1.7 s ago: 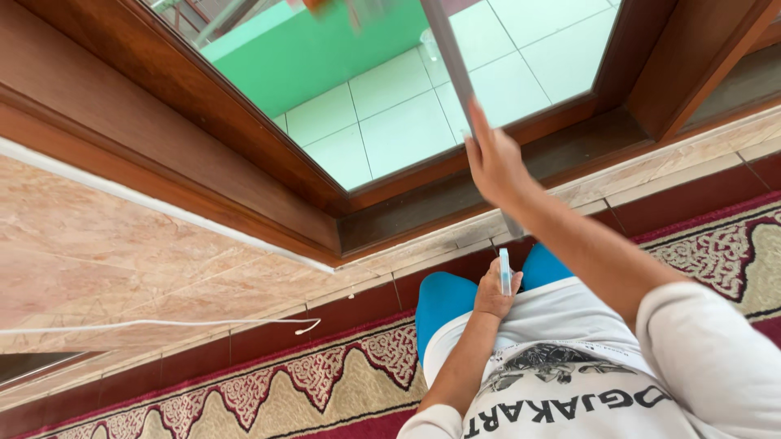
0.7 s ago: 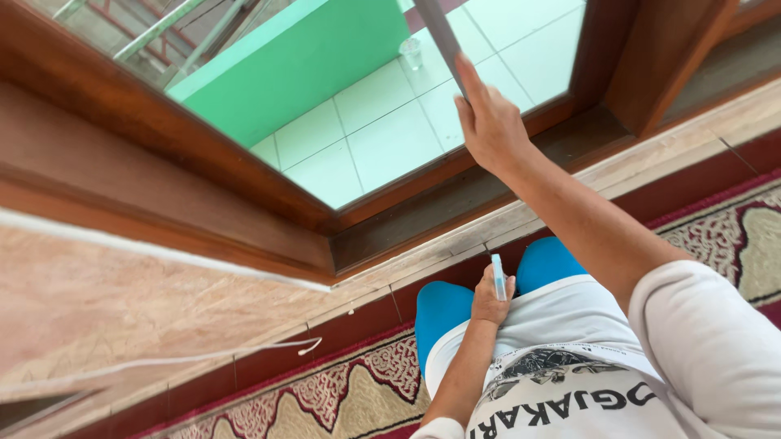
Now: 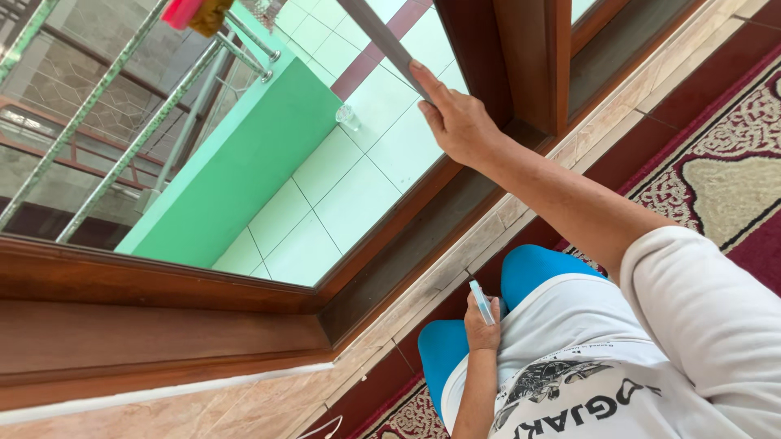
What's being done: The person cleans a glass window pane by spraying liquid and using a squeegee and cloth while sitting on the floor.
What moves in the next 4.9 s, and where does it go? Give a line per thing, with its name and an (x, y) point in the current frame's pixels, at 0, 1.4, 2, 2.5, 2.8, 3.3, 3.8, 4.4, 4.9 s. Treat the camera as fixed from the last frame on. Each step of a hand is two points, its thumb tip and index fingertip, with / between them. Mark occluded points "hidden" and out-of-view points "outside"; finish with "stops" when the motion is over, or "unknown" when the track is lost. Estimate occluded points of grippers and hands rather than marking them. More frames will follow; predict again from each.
pink squeegee with grey handle: (370, 24) (439, 112) (451, 204) (383, 191) (354, 220) (364, 269) (199, 237) (249, 262) (305, 279)
blue spray bottle: (484, 307) (488, 308) (484, 341) stops
left hand: (497, 299)/(479, 286) (499, 311)/(475, 287) (462, 322)/(442, 302) (470, 304)/(443, 289) (432, 314)/(405, 303) (438, 345)/(414, 336) (316, 295)/(286, 288) (355, 320)/(329, 311) (402, 348)/(379, 338)
right hand: (425, 110)/(422, 67) (472, 177)/(471, 141) (492, 266)/(488, 226) (427, 274)/(422, 240) (522, 333)/(504, 309) (521, 310)/(505, 292) (524, 311)/(510, 294) stops

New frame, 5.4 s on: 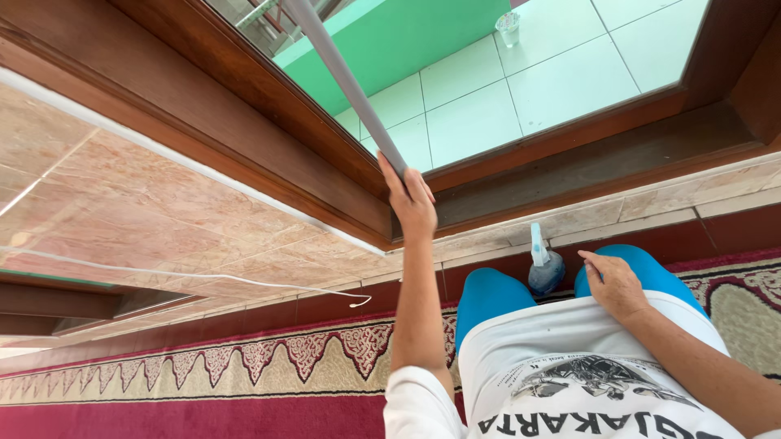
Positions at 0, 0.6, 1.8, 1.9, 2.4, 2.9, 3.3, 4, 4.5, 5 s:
pink squeegee with grey handle: (332, 59) (417, 167) (486, 92) (473, 27) (518, 110) (507, 11) (483, 148) outside outside (596, 56)
blue spray bottle: (544, 267) (544, 267) (544, 267) (544, 267) (544, 267) (544, 267) (544, 267) (544, 267) (544, 267) (533, 252)
left hand: (408, 171)/(380, 151) (465, 272)/(443, 252) (544, 187)/(503, 156) (532, 134)/(487, 99) (564, 195)/(527, 161) (554, 124)/(511, 81) (564, 187)/(500, 167) (559, 223)/(543, 191) (533, 237)/(533, 203) (528, 240)/(521, 206)
right hand: (587, 267)/(582, 253) (584, 266)/(580, 252) (540, 257)/(544, 216) (531, 225)/(533, 185) (552, 276)/(562, 238) (539, 219)/(546, 180) (591, 241)/(581, 215) (615, 164)/(641, 120) (635, 75)/(678, 13) (603, 219)/(627, 184)

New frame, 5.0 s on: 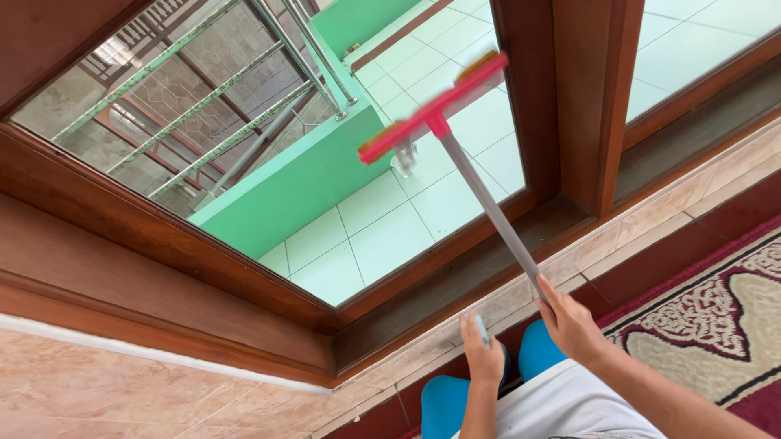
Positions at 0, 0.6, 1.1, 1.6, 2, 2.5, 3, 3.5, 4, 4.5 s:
pink squeegee with grey handle: (478, 189) (460, 183) (410, 103) (410, 175) (410, 200) (361, 132) (431, 250) (420, 202) (391, 113) (487, 190)
blue spray bottle: (495, 351) (489, 351) (487, 345) (495, 346) (493, 356) (495, 351) (505, 368) (501, 352) (494, 349) (493, 352)
left hand: (490, 338)/(473, 309) (498, 352)/(471, 331) (496, 350)/(481, 333) (509, 352)/(492, 333) (511, 352)/(492, 335) (510, 356)/(494, 334) (519, 355)/(501, 337) (507, 357)/(493, 338) (492, 354)/(477, 336) (497, 358)/(483, 338)
right hand: (537, 303)/(540, 272) (513, 300)/(517, 267) (455, 222)/(458, 184) (461, 290)/(461, 254) (461, 311)/(460, 278) (414, 256)/(415, 217) (486, 344)/(482, 310) (479, 280)/(477, 251) (453, 219)/(456, 183) (523, 279)/(527, 243)

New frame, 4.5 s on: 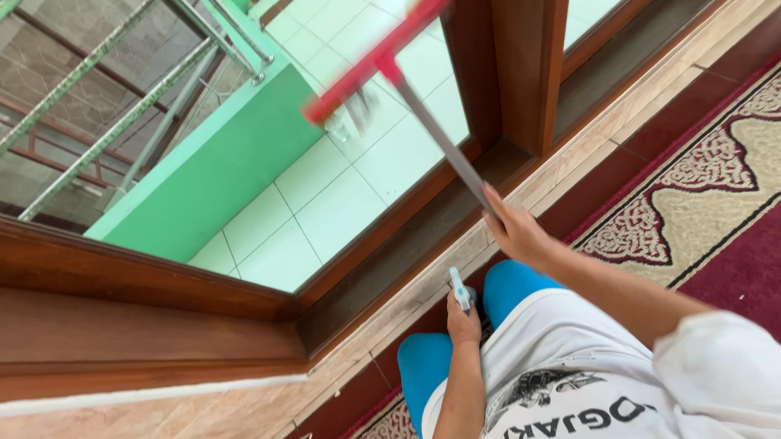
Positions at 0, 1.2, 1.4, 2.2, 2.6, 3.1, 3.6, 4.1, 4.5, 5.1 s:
pink squeegee with grey handle: (437, 134) (404, 94) (446, 165) (415, 189) (346, 99) (372, 190) (371, 188) (333, 141) (391, 211) (351, 153)
blue spray bottle: (465, 296) (468, 295) (469, 297) (475, 295) (471, 293) (481, 303) (480, 306) (477, 295) stops
right hand: (484, 220)/(484, 183) (448, 188)/(449, 152) (483, 252)/(486, 215) (464, 268)/(461, 235) (373, 163)/(370, 118) (426, 266)/(419, 234) (423, 266)/(415, 232) (368, 209)/(362, 168) (443, 282)/(436, 251) (403, 238)/(399, 207)

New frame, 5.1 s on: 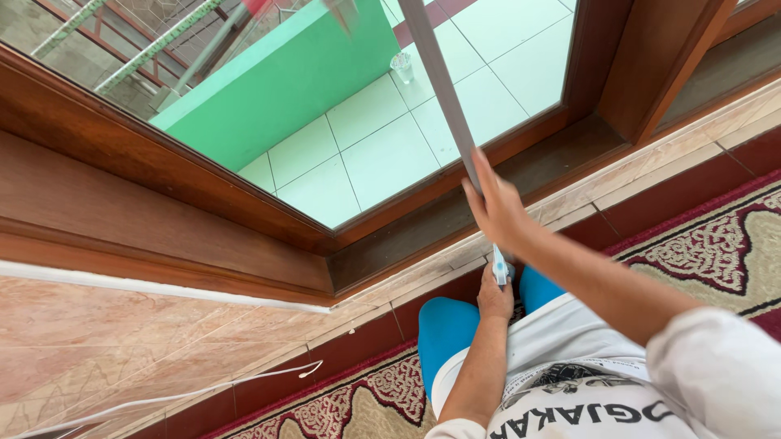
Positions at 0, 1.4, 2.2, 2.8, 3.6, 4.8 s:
pink squeegee with grey handle: (439, 79) (467, 164) (435, 153) (417, 130) (413, 145) (420, 144)
left hand: (508, 279)/(495, 260) (519, 254)/(512, 236) (483, 234)/(458, 215) (473, 214)/(445, 196) (470, 222)/(451, 203) (470, 231)/(451, 209)
right hand: (467, 188)/(478, 151) (534, 270)/(525, 243) (522, 284)/(513, 281) stops

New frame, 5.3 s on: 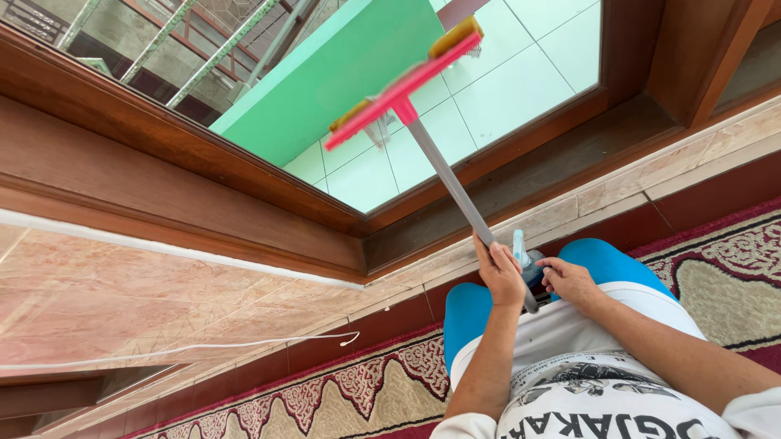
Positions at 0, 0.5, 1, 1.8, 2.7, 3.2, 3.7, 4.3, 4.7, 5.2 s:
pink squeegee with grey handle: (442, 167) (393, 132) (396, 116) (384, 79) (393, 94) (371, 90) (413, 145) (404, 143) (351, 111) (367, 175)
left hand: (494, 242)/(477, 222) (452, 209)/(434, 189) (453, 200)/(434, 178) (441, 166)/(421, 143) (451, 178)/(435, 156) (427, 175)/(410, 155) (463, 217)/(446, 196) (460, 216)/(442, 197) (411, 187)/(394, 165) (421, 243)/(408, 224)

